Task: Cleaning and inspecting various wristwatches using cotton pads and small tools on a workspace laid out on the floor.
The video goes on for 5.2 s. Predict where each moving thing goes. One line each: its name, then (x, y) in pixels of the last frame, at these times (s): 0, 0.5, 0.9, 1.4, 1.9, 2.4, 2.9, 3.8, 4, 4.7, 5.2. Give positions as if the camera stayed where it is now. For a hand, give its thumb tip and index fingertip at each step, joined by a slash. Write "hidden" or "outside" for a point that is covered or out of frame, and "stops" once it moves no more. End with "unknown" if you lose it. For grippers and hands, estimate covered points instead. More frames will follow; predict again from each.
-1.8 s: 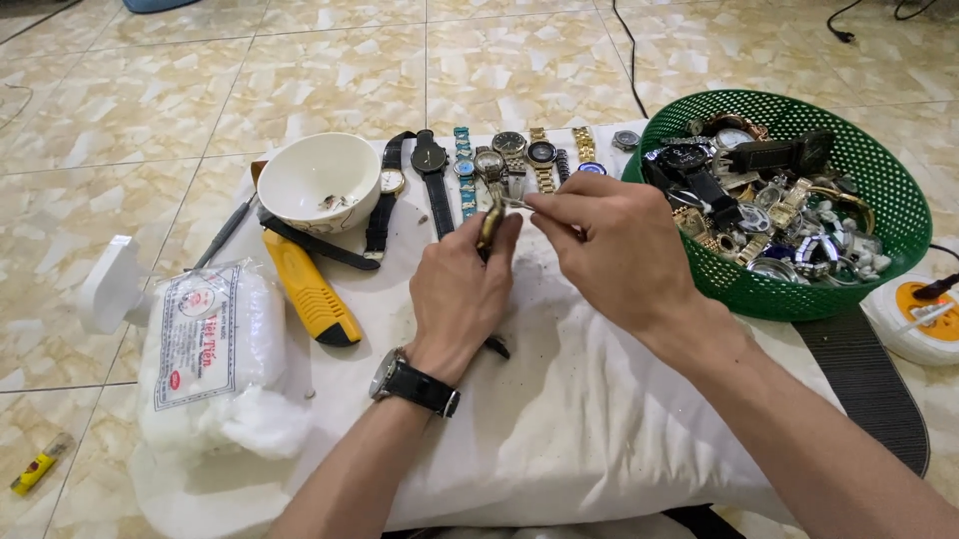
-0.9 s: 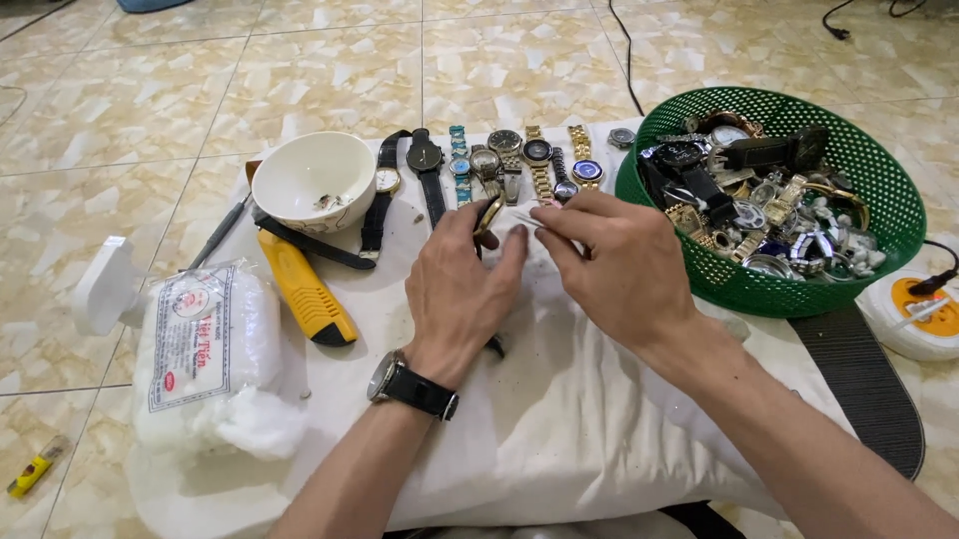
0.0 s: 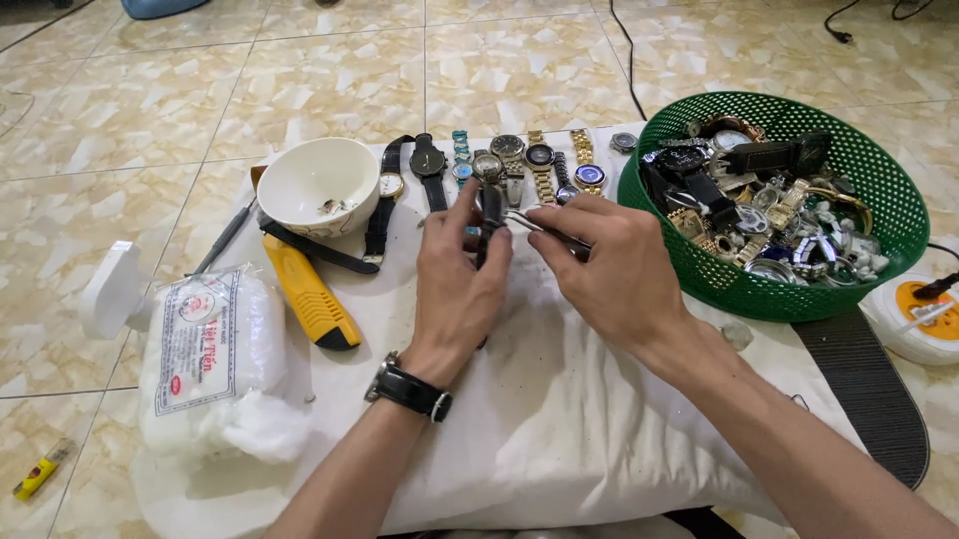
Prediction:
wristwatch with dark leather strap: (493, 207) (507, 195) (502, 199) (498, 200) (489, 186) (489, 192) (499, 202) (490, 197) (485, 197) (447, 173) (463, 200)
curved metal tweezers: (545, 231) (546, 234) (540, 245) (537, 246) (546, 244) (557, 231) (548, 233) (542, 245) (541, 249) (536, 265) (555, 227)
left hand: (506, 236)/(476, 181) (490, 214)/(488, 191) (490, 223)/(481, 200) (491, 217)/(478, 204) (481, 208)/(468, 192) (466, 197)/(482, 195) (478, 209)/(485, 213) (468, 199)/(479, 202) (462, 200)/(472, 202) (450, 196)/(441, 168) (483, 220)/(459, 195)
right hand: (538, 237)/(530, 212) (541, 237)/(526, 217) (534, 244)/(521, 232) (528, 245)/(517, 233) (535, 244)/(519, 232) (543, 234)/(535, 216) (541, 237)/(526, 219) (532, 242)/(518, 226) (530, 244)/(519, 232) (525, 265)/(514, 257) (552, 243)/(542, 230)

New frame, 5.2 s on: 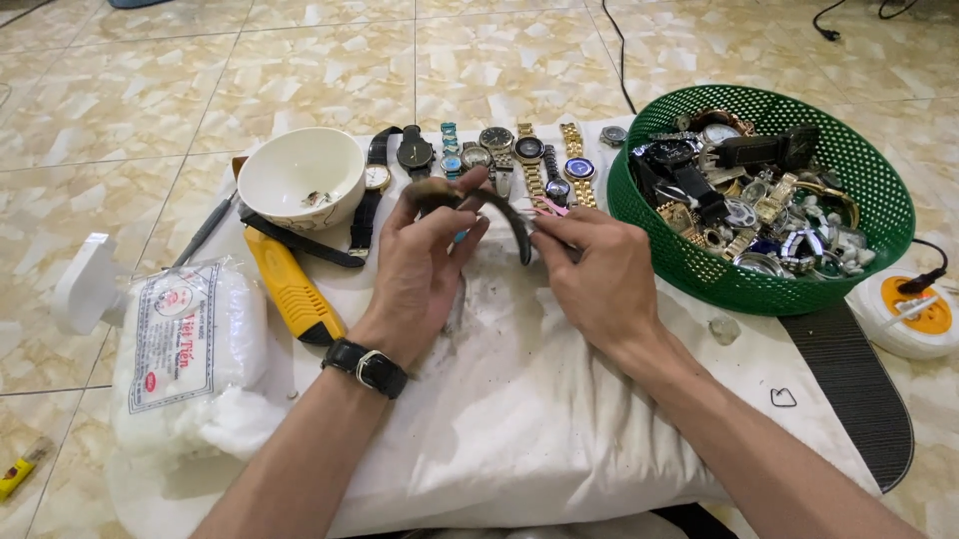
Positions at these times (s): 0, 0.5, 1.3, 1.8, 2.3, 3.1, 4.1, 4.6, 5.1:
wristwatch with dark leather strap: (447, 195) (469, 184) (454, 192) (491, 229) stops
curved metal tweezers: (542, 223) (570, 210) (571, 214) (306, 375) (315, 343) (327, 302) (312, 290) (389, 224) (353, 303)
plastic bag of cotton wool: (192, 353) (192, 353) (192, 353) (192, 353) (191, 353) (191, 303) (209, 306) (201, 310) (275, 333)
left hand: (469, 215)/(444, 190) (482, 194)/(464, 165) (422, 161)/(443, 134) (507, 235)/(490, 199) (515, 230)/(478, 196) (314, 338)/(276, 302) (290, 334)/(277, 316) (271, 363)/(256, 321) (329, 322)/(331, 296)
right hand: (539, 239)/(529, 225) (566, 217)/(562, 199) (559, 212)/(559, 191) (341, 374)/(351, 381) (297, 343)/(292, 364) (338, 311)/(330, 302) (322, 296)/(316, 295) (404, 231)/(390, 220) (365, 316)/(363, 319)

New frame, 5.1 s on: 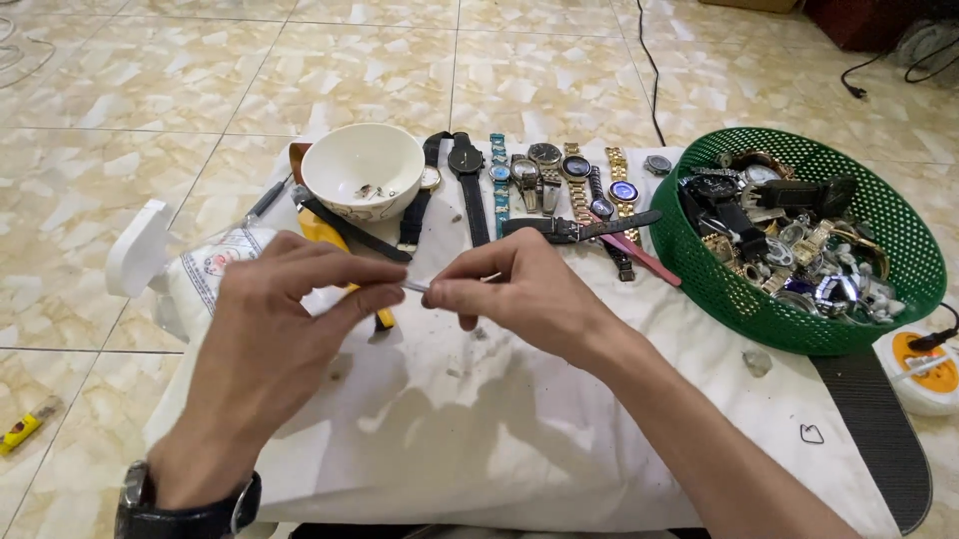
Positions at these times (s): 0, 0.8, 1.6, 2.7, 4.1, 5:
curved metal tweezers: (423, 287) (327, 202) (224, 220) (202, 205) (187, 193) (298, 195)
spray bottle with white trigger: (148, 269) (148, 269) (148, 269) (148, 269) (152, 298) outside
left hand: (399, 303)/(404, 278) (265, 206)/(289, 215) (175, 228)/(193, 204) (130, 231)/(123, 208) (204, 286)/(200, 249) (51, 275)/(7, 246)
right hand: (435, 301)/(427, 305) (342, 204)/(335, 239) (243, 229)/(242, 218) (220, 209)/(219, 213) (203, 195)/(211, 195) (313, 202)/(317, 211)

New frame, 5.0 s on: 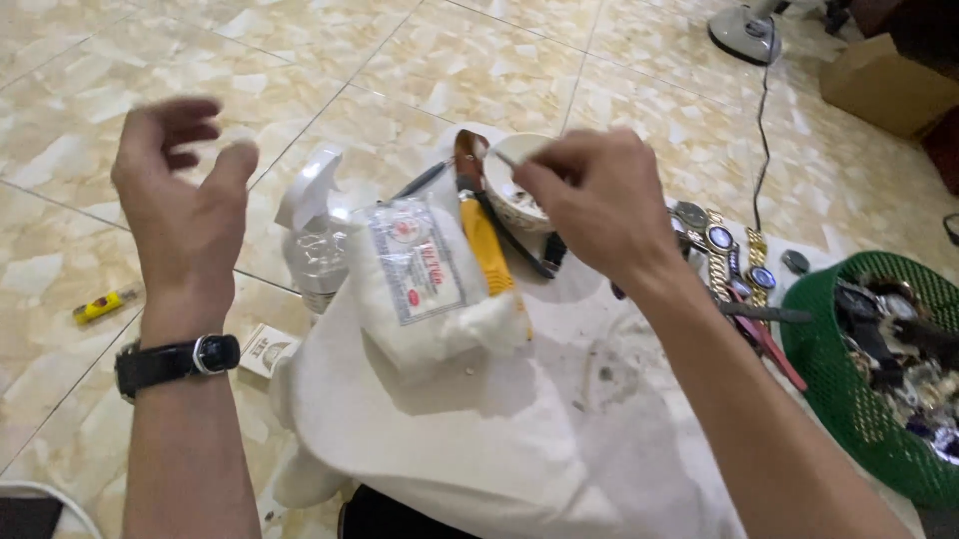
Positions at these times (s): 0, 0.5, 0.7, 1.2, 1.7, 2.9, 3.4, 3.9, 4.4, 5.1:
wristwatch with dark leather strap: (742, 310) (742, 310) (595, 252) (597, 299) (625, 315) (705, 313) (725, 315) stops
curved metal tweezers: (506, 160) (653, 260) (640, 269) (629, 294) (623, 308) (687, 311) (703, 315) (704, 322) stops
left hand: (243, 151)/(217, 109) (557, 267)/(563, 246) (557, 270)/(552, 220) (537, 285)/(523, 259) (592, 325)/(569, 296) (652, 320)/(643, 303) (669, 316)/(661, 297) (667, 309)/(663, 295) stops
right hand: (521, 172)/(514, 182) (665, 262)/(656, 253) (649, 281)/(640, 275) (645, 306)/(632, 301) (628, 310)/(618, 313) (695, 316)/(686, 312) (717, 321)/(700, 318) (720, 330)/(707, 341) (723, 324)/(713, 342) (720, 335)/(704, 338)

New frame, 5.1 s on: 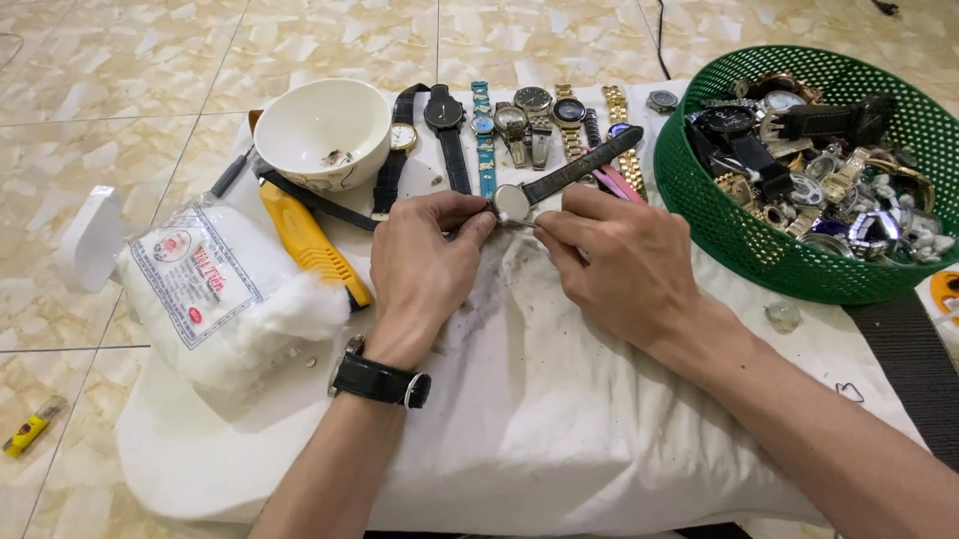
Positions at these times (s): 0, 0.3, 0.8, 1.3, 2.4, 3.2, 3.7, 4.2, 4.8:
curved metal tweezers: (529, 225) (531, 226) (529, 221) (535, 225) (541, 224) (531, 198) (541, 181) (527, 209) (530, 209)
left hand: (482, 223)/(487, 208) (482, 222)/(485, 209) (486, 222)/(489, 208) (487, 221)/(487, 208) (497, 225)/(488, 211) (501, 220)/(491, 210) (503, 220)/(495, 210) (499, 222)/(496, 211) (496, 216)/(493, 207)
right hand: (547, 228)/(539, 238) (546, 225)/(532, 229) (547, 222)/(535, 221) (547, 224)/(543, 233) (551, 224)/(546, 222) (544, 203)/(539, 205) (540, 200)/(554, 218) (547, 203)/(571, 232) (547, 212)/(552, 226)

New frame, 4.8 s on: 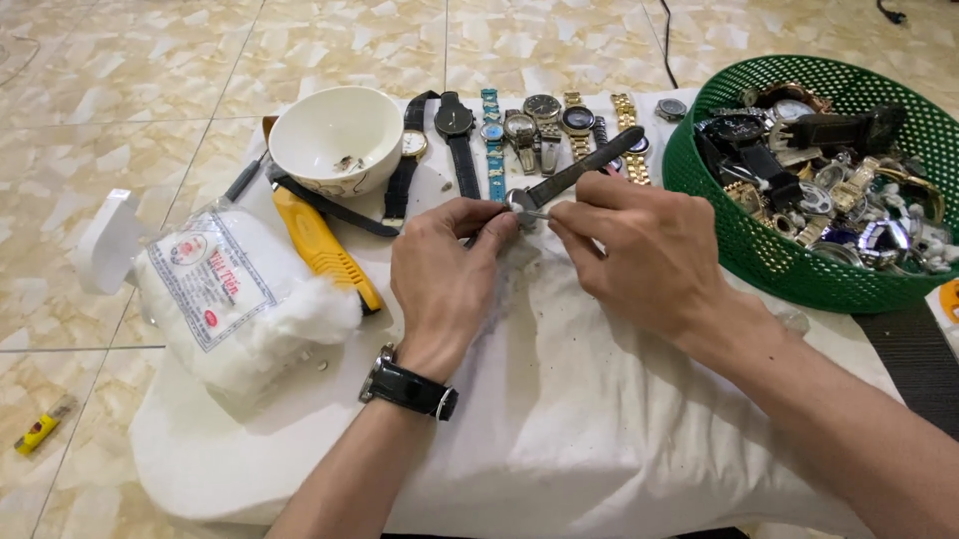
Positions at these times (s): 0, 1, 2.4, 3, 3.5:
wristwatch with dark leather strap: (523, 205) (526, 209) (527, 206) (519, 204) (541, 170)
curved metal tweezers: (542, 216) (541, 208) (537, 215) (554, 192) (576, 180)
left hand: (508, 222)/(505, 212) (507, 221)/(504, 214) (510, 221)/(508, 215) (529, 222)/(507, 210) (530, 189)/(530, 170)
right hand: (559, 218)/(564, 232) (556, 214)/(558, 223) (548, 218)/(546, 230) (563, 199)/(558, 199) (570, 177)/(566, 169)

